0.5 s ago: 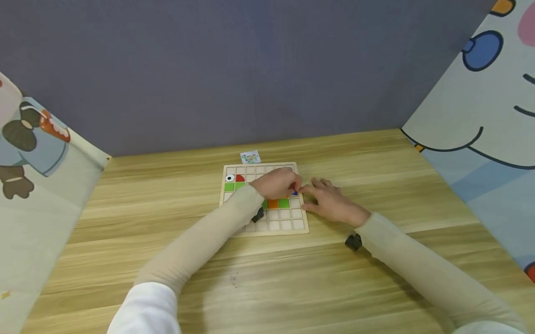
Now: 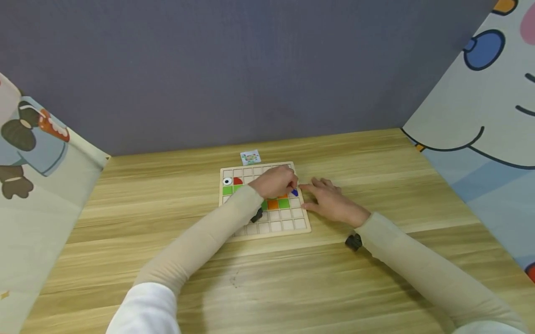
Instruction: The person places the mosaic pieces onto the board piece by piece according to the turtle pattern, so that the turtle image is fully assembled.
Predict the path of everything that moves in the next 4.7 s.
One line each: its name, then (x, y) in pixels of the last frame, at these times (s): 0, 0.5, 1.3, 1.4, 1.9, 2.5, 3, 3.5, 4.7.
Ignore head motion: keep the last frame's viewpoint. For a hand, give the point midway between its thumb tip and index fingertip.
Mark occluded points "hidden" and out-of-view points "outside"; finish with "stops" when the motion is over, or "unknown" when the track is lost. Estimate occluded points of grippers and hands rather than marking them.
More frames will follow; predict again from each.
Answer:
blue semicircle mosaic piece: (212, 247) (212, 247) (212, 247) (212, 247) (212, 247) (212, 247) (215, 250) (221, 234) (253, 220)
left hand: (296, 192) (297, 193) (295, 192) (292, 191) (238, 209) (217, 249) (214, 254) (221, 239) (254, 221)

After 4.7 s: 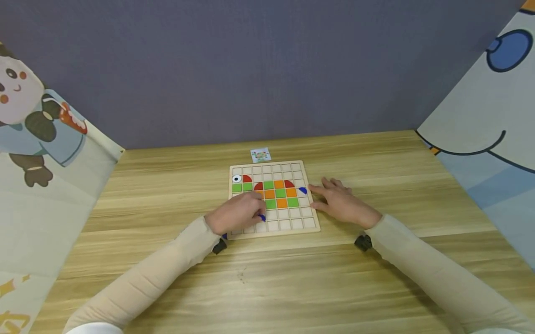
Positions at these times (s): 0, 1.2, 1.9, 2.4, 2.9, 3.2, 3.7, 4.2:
blue semicircle mosaic piece: (225, 236) (225, 236) (225, 236) (223, 235) (216, 236) (219, 230) (284, 212) (299, 215)
left hand: (263, 219) (260, 218) (222, 246) (227, 241) (219, 240) (224, 235) (285, 214) (301, 216)

